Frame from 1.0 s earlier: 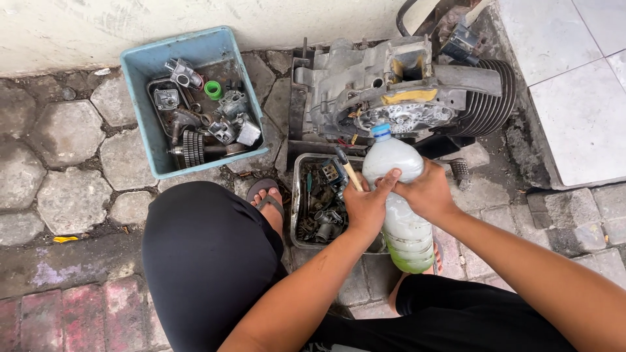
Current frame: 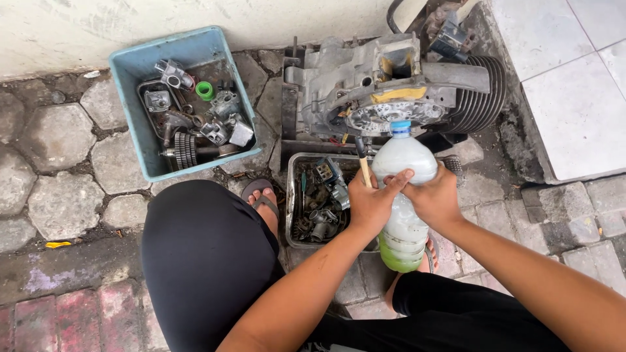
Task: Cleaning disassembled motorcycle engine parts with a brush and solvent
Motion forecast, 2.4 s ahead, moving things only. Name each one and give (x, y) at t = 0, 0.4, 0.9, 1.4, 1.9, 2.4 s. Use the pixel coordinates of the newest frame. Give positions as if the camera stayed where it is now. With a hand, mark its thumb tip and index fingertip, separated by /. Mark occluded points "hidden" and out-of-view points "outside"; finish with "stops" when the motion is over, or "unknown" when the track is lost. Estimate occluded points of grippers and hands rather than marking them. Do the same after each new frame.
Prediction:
large plastic bottle with blue cap: (404, 198) (417, 195) (426, 195) (409, 208) (417, 190) (456, 211)
small wooden-handled brush: (365, 166) (371, 169) (392, 153) (373, 161) (385, 172) (459, 213)
left hand: (407, 173)/(376, 188) (418, 171)/(385, 188) (434, 166)/(400, 180) (412, 174)/(385, 189) (420, 184)/(394, 196) (456, 226)/(441, 218)
right hand: (386, 171)/(405, 173) (398, 167)/(417, 168) (410, 165)/(429, 170) (393, 169)/(410, 182) (405, 186)/(420, 174) (473, 224)/(462, 198)

